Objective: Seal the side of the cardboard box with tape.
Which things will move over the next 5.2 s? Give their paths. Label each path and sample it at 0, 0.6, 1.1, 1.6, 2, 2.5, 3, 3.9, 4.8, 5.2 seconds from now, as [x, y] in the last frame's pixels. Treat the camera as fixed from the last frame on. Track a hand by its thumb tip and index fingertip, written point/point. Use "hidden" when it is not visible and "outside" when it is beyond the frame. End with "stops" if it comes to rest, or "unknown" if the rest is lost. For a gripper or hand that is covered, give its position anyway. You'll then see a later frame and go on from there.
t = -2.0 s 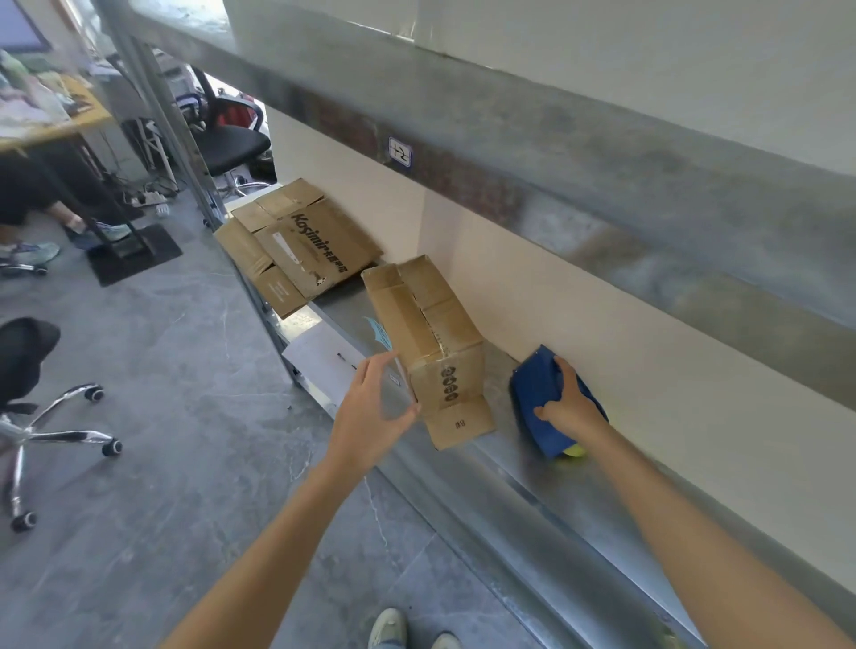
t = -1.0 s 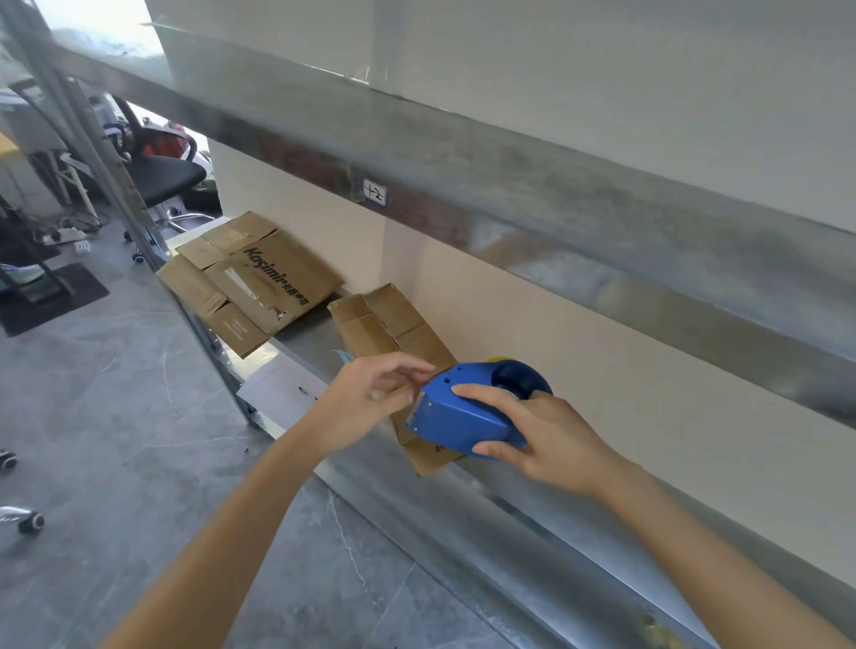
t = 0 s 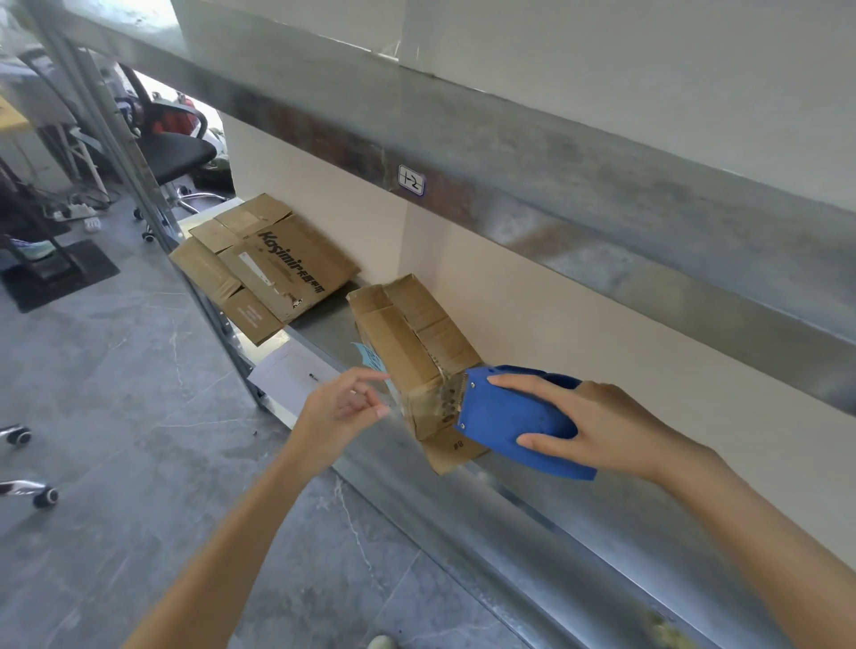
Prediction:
small cardboard box with blue note: [417, 359] [417, 359] [426, 351] [430, 348] [426, 343] [426, 345] [428, 348] [415, 365] stops
blue tape dispenser: [527, 419] [527, 411] [537, 400] [537, 392] [540, 392] [541, 397] [537, 414] [507, 408] [546, 394] [556, 395]
left hand: [386, 406]/[390, 379] [396, 395]/[407, 369] [419, 383]/[418, 368] [429, 392]/[414, 371] [431, 387]/[418, 367] [427, 392]/[417, 369] [438, 414]/[435, 363] [411, 418]/[418, 382] stops
right hand: [517, 436]/[486, 379] [529, 426]/[506, 369] [537, 416]/[518, 358] [538, 409]/[521, 351] [540, 408]/[527, 349] [542, 414]/[527, 353] [534, 437]/[520, 365] [503, 426]/[480, 359] [543, 408]/[521, 347] [551, 403]/[530, 344]

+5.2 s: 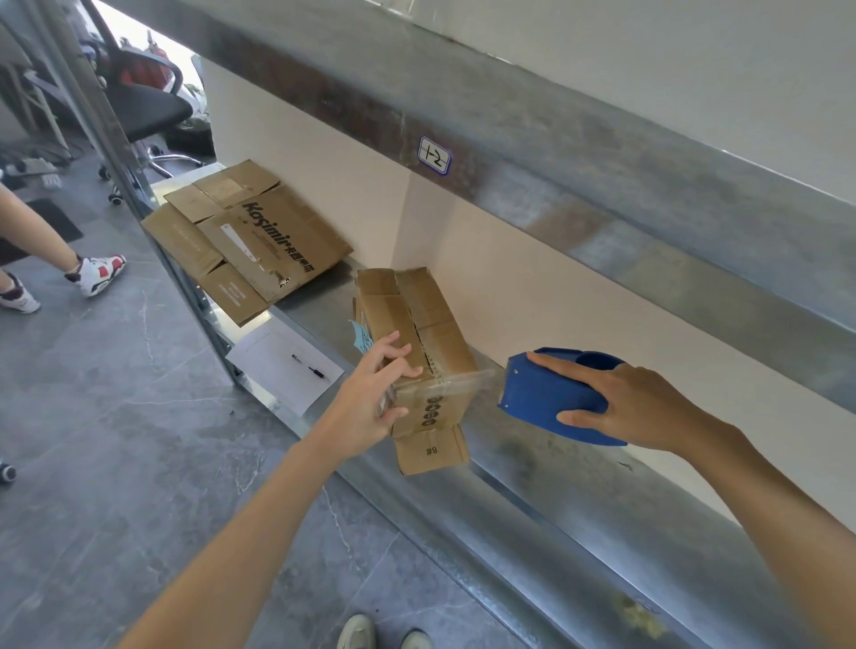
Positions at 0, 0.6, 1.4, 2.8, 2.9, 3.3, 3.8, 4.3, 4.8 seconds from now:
blue tape dispenser: [564, 395] [532, 384] [546, 407] [583, 415] stops
left hand: [407, 409]/[419, 370] [408, 409]/[418, 372] [412, 410]/[419, 374] [431, 404]/[420, 373] [428, 398]/[419, 372] [432, 398]/[420, 373] [417, 376]/[423, 370] [410, 379]/[416, 362] [399, 385]/[416, 359]
right hand: [556, 402]/[539, 340] [519, 388]/[507, 325] [525, 413]/[543, 364] [462, 397]/[479, 329] [444, 401]/[448, 340] [445, 389]/[448, 356] [449, 367]/[452, 364] [456, 361]/[455, 343] [474, 367]/[462, 342]

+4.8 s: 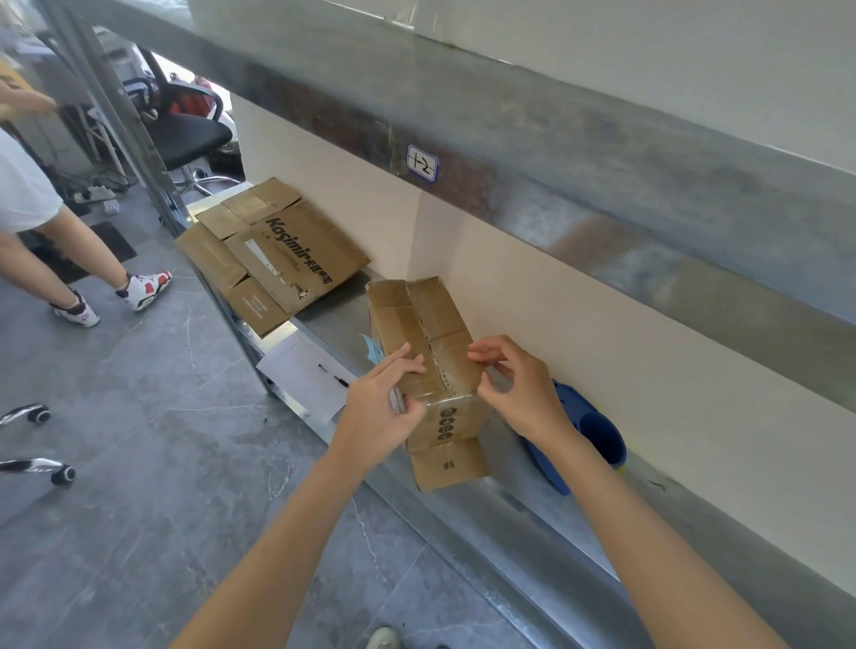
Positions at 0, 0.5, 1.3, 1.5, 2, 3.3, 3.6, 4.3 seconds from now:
left hand: [408, 396]/[425, 370] [400, 399]/[426, 371] [442, 408]/[426, 369] [439, 414]/[426, 368] [442, 406]/[427, 371] [436, 391]/[404, 342] [437, 388]/[405, 340] [398, 383]/[378, 332]
right hand: [486, 379]/[472, 353] [492, 372]/[471, 348] [457, 396]/[469, 341] [475, 416]/[468, 344] [457, 400]/[460, 359] [454, 382]/[460, 336] [445, 397]/[460, 335] [478, 391]/[477, 334]

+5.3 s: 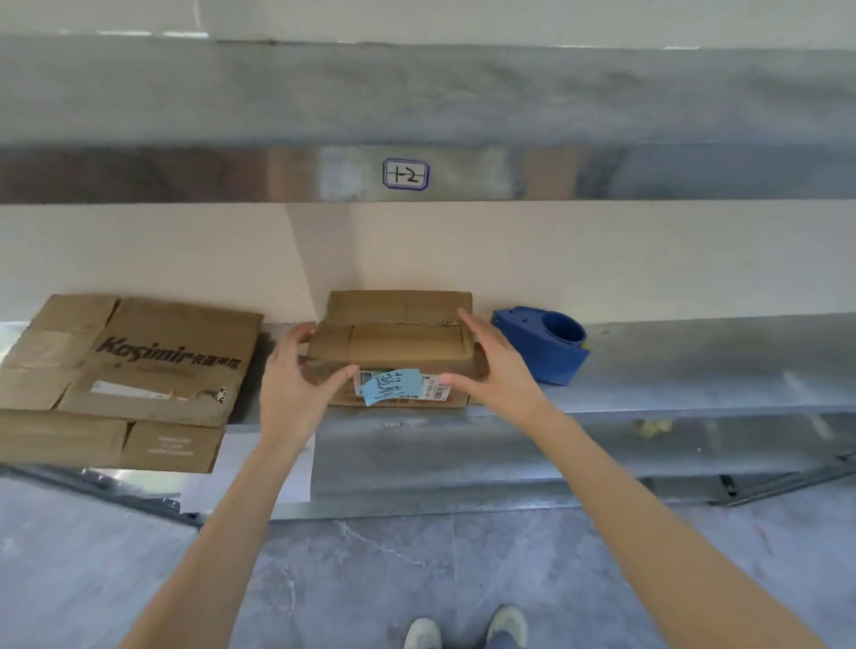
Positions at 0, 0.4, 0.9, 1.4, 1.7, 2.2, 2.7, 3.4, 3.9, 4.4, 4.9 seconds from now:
small cardboard box with blue note: [396, 348] [396, 344] [397, 346] [396, 339] [399, 343] [400, 343] [398, 343] [399, 344] [397, 342] [384, 351] [372, 342]
left hand: [357, 365]/[318, 323] [369, 363]/[325, 303] [377, 374]/[328, 310] [381, 366]/[325, 275] [381, 369]/[329, 291] [381, 372]/[338, 295] [384, 374]/[334, 288] [366, 392]/[327, 334] [357, 408]/[325, 378] [340, 436]/[308, 384] [321, 422]/[287, 362]
right hand: [437, 374]/[458, 309] [431, 359]/[462, 295] [431, 363]/[462, 301] [424, 371]/[454, 279] [424, 366]/[453, 295] [421, 366]/[456, 289] [419, 372]/[453, 288] [436, 375]/[483, 301] [451, 389]/[471, 359] [445, 402]/[464, 348] [439, 381]/[465, 336]

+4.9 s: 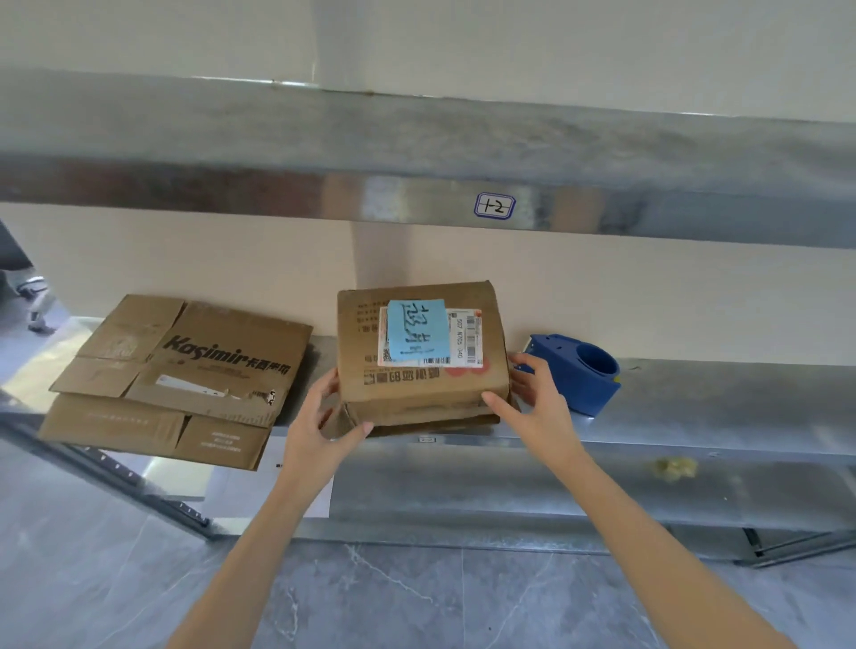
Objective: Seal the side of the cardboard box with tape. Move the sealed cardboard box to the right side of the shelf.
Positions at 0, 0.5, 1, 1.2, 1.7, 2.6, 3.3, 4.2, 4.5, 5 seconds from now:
small cardboard box with blue note: [423, 356] [424, 377] [431, 391] [430, 390] [425, 355] [772, 336] outside outside outside outside
left hand: [370, 428]/[344, 368] [375, 407]/[343, 355] [387, 437]/[346, 352] [385, 437]/[348, 348] [388, 405]/[347, 336] [652, 358]/[617, 283] outside outside outside outside
right hand: [483, 397]/[509, 357] [483, 381]/[513, 349] [496, 340]/[515, 358] [492, 339]/[517, 352] [470, 377]/[505, 316] [788, 366]/[819, 302] outside outside outside outside

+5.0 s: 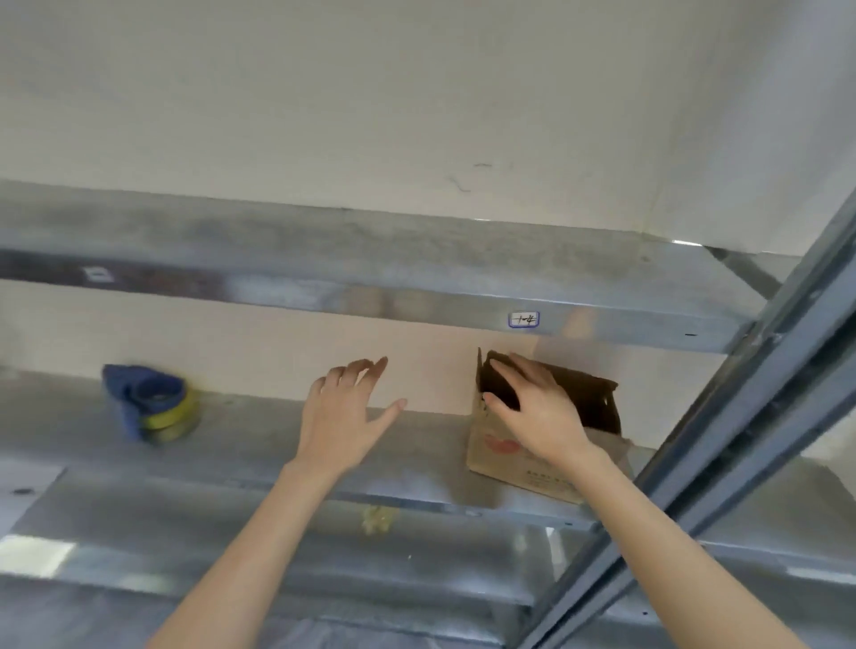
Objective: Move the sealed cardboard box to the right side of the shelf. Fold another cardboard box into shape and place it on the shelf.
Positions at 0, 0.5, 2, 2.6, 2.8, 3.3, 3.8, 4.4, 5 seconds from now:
small cardboard box with blue note: [546, 431] [468, 415] hidden hidden hidden hidden hidden hidden hidden
left hand: [401, 397]/[382, 363] [50, 421]/[23, 380] outside outside outside outside outside outside outside
right hand: [487, 391]/[494, 356] [169, 379]/[176, 327] outside outside outside outside outside outside/[14, 350] outside

